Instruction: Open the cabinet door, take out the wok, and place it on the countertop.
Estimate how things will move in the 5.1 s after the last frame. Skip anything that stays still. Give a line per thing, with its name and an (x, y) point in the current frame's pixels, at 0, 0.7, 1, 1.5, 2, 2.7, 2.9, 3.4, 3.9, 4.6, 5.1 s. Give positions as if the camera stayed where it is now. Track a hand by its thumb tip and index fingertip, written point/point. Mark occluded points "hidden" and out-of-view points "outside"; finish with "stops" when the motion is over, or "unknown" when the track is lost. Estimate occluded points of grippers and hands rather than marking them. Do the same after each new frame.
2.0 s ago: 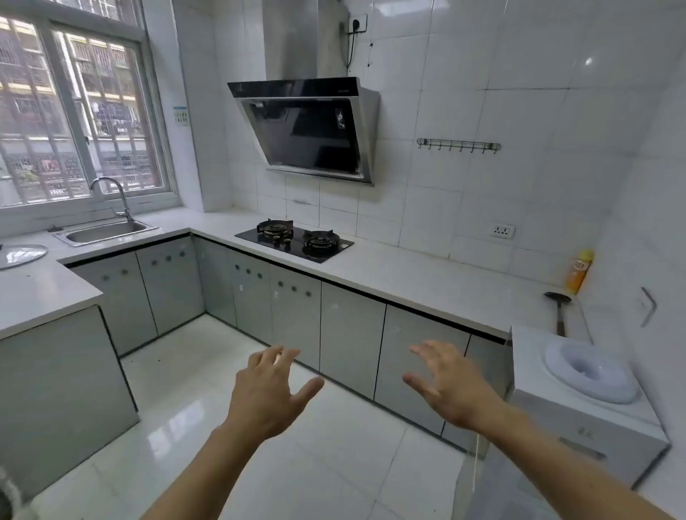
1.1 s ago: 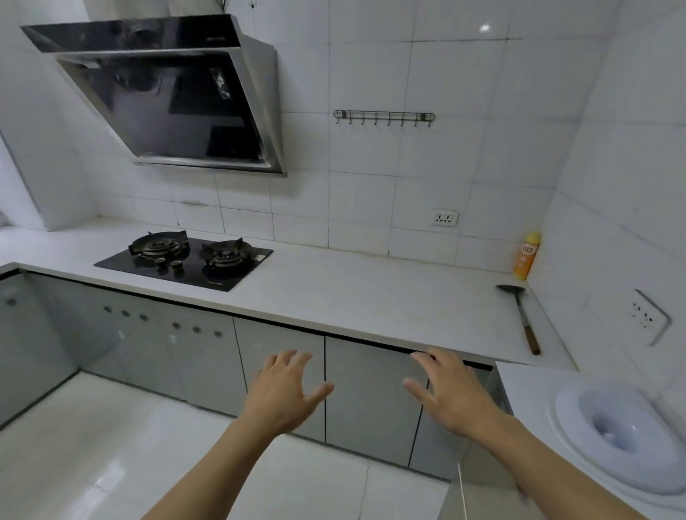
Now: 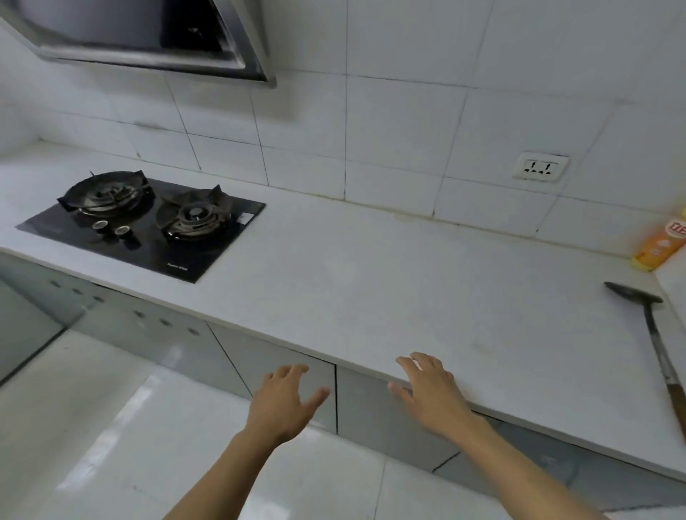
grey cabinet door: (279, 370) (279, 370) (275, 378) (273, 380) (255, 395) (217, 414) (206, 417) (204, 409) (204, 391) stops
left hand: (328, 385)/(307, 365) (283, 345)/(309, 359) (288, 345)/(311, 355) (286, 368)/(301, 374) (267, 427)/(256, 421) (157, 475)/(153, 425) (148, 455)/(131, 420) (153, 426)/(138, 396) (256, 337)/(258, 316) (272, 345)/(288, 329) (267, 348)/(288, 331)
right hand: (393, 380)/(400, 356) (365, 367)/(365, 344) (365, 366)/(364, 344) (365, 366)/(365, 341) (319, 380)/(317, 348) (287, 378)/(295, 343) (288, 378)/(294, 344) (289, 376)/(297, 343) (318, 339)/(331, 315) (338, 375)/(348, 379) (367, 380)/(343, 375)

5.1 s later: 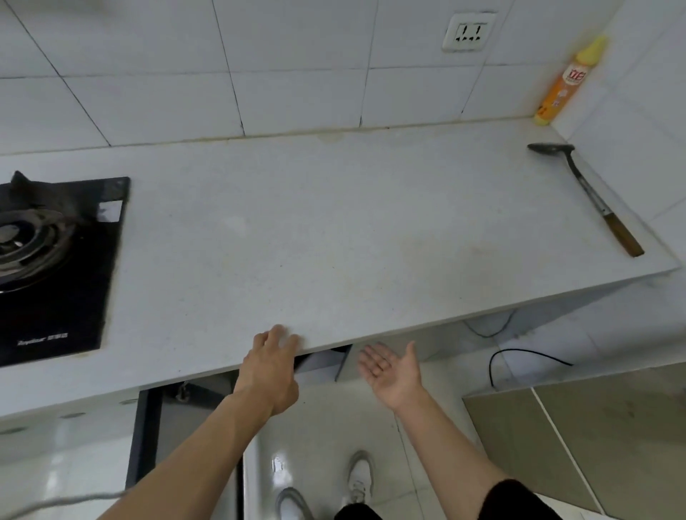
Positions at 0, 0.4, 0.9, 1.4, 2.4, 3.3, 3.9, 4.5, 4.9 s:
grey cabinet door: (405, 348) (405, 348) (420, 350) (443, 390) (509, 406) (485, 367) stops
left hand: (284, 374)/(295, 338) (287, 377)/(297, 333) (292, 379)/(297, 335) (349, 413)/(351, 367) (482, 454)/(473, 402) (381, 457)/(366, 418) (332, 401)/(323, 381) (319, 365)/(312, 348) (306, 379)/(315, 364)
right hand: (409, 340)/(372, 346) (403, 332)/(372, 339) (382, 358)/(376, 370) (441, 449)/(448, 458) (570, 488)/(602, 443) (481, 449)/(485, 415) (378, 383)/(379, 363) (360, 366)/(359, 347) (367, 376)/(363, 363)

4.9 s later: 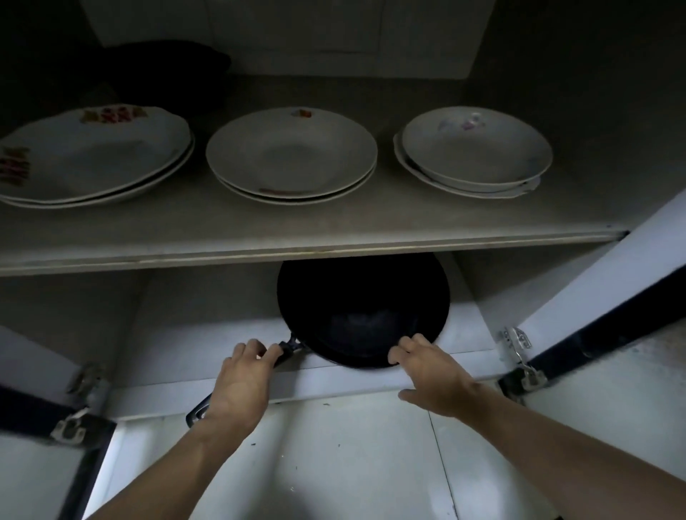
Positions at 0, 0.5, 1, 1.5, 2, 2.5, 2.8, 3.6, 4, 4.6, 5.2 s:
black wok with long handle: (363, 303) (363, 309) (375, 340) hidden hidden hidden hidden hidden hidden hidden hidden
left hand: (253, 379)/(280, 347) (249, 392)/(278, 364) (229, 447)/(259, 409) unknown
right hand: (396, 390)/(389, 359) (430, 382)/(405, 375) (453, 420)/(425, 413) unknown

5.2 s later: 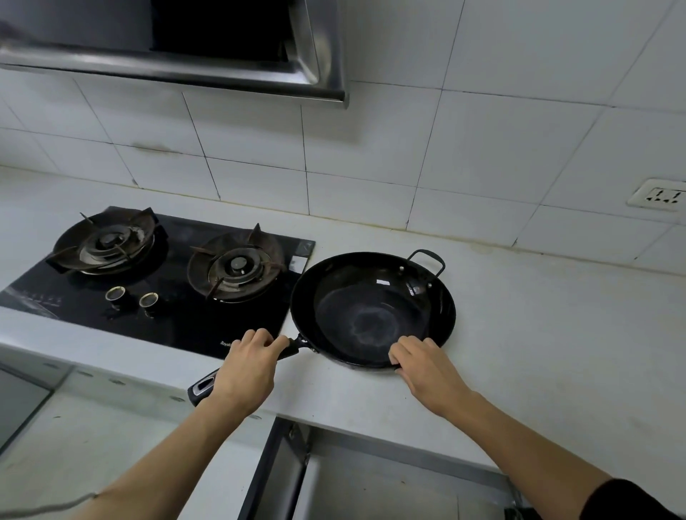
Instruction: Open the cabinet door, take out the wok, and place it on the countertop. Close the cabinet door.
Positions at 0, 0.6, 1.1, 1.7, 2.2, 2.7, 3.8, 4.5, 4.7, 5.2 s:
grey cabinet door: (277, 477) (277, 477) (277, 477) outside (301, 515) (359, 477) (364, 455) (357, 455) stops
left hand: (267, 368)/(283, 344) (265, 400)/(282, 371) (270, 479)/(274, 463) outside outside outside/(377, 508) (421, 479)/(424, 481) outside/(568, 512) outside (502, 513)/(510, 480)
right hand: (405, 369)/(396, 367) (388, 404)/(390, 390) (409, 458)/(400, 428) (422, 513)/(429, 453) outside/(472, 488) (499, 511)/(504, 460) (522, 515)/(515, 463) outside outside outside

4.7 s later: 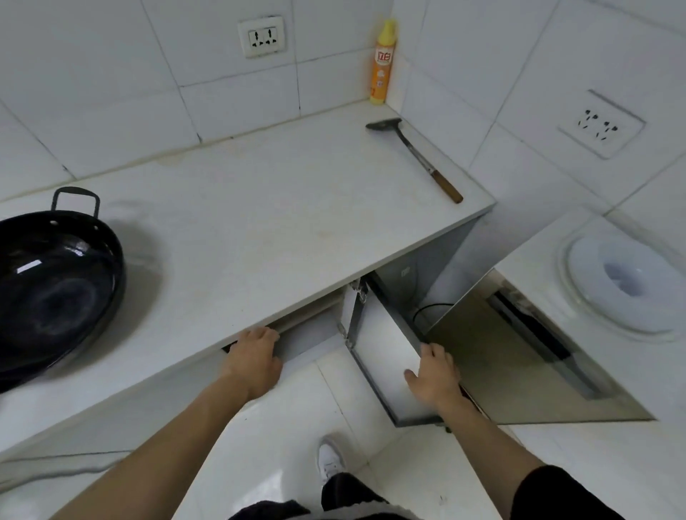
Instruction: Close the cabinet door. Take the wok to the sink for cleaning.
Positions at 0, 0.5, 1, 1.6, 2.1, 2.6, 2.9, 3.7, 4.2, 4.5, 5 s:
grey cabinet door: (391, 359) (380, 370) (331, 358) (316, 338) (307, 340) (314, 336) (311, 338) (311, 338) hidden hidden hidden
black wok with long handle: (38, 295) (38, 295) (38, 295) (38, 295) (38, 295) (38, 295) (38, 295) (21, 307) (69, 308) (73, 309) (15, 314)
left hand: (275, 356)/(276, 336) (225, 368)/(229, 339) (170, 387)/(174, 358) (158, 398)/(161, 362) (152, 402)/(162, 361) (136, 401)/(130, 365) (75, 388)/(62, 357) outside outside outside outside
right hand: (405, 369)/(424, 343) (375, 380)/(407, 358) (292, 372)/(290, 380) (288, 320)/(267, 347) (282, 311)/(254, 330) (256, 312)/(245, 341) (168, 296)/(163, 315) (19, 274)/(9, 244) (73, 233)/(50, 200) (79, 219)/(53, 198) (11, 206)/outside

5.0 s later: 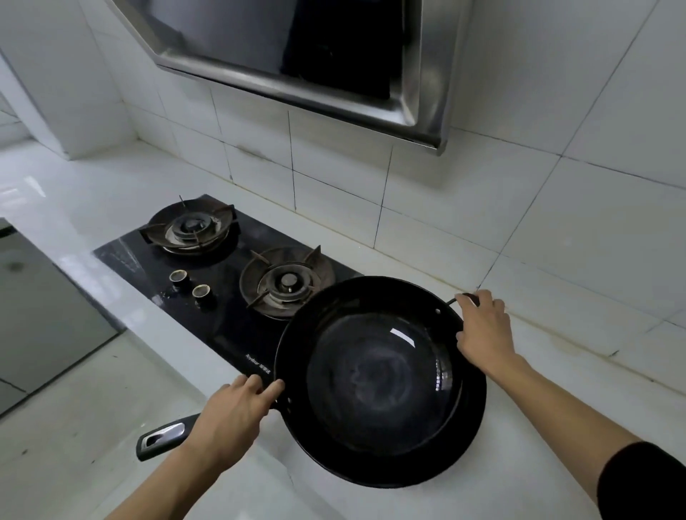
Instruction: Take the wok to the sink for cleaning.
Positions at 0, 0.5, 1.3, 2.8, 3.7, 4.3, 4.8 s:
black wok with long handle: (379, 381) (232, 356) (0, 278) outside outside outside outside
left hand: (244, 427)/(277, 394) (27, 414)/(77, 375) outside outside outside outside outside
right hand: (468, 336)/(462, 300) (327, 306)/(328, 264) (91, 222)/(90, 188) outside outside outside outside

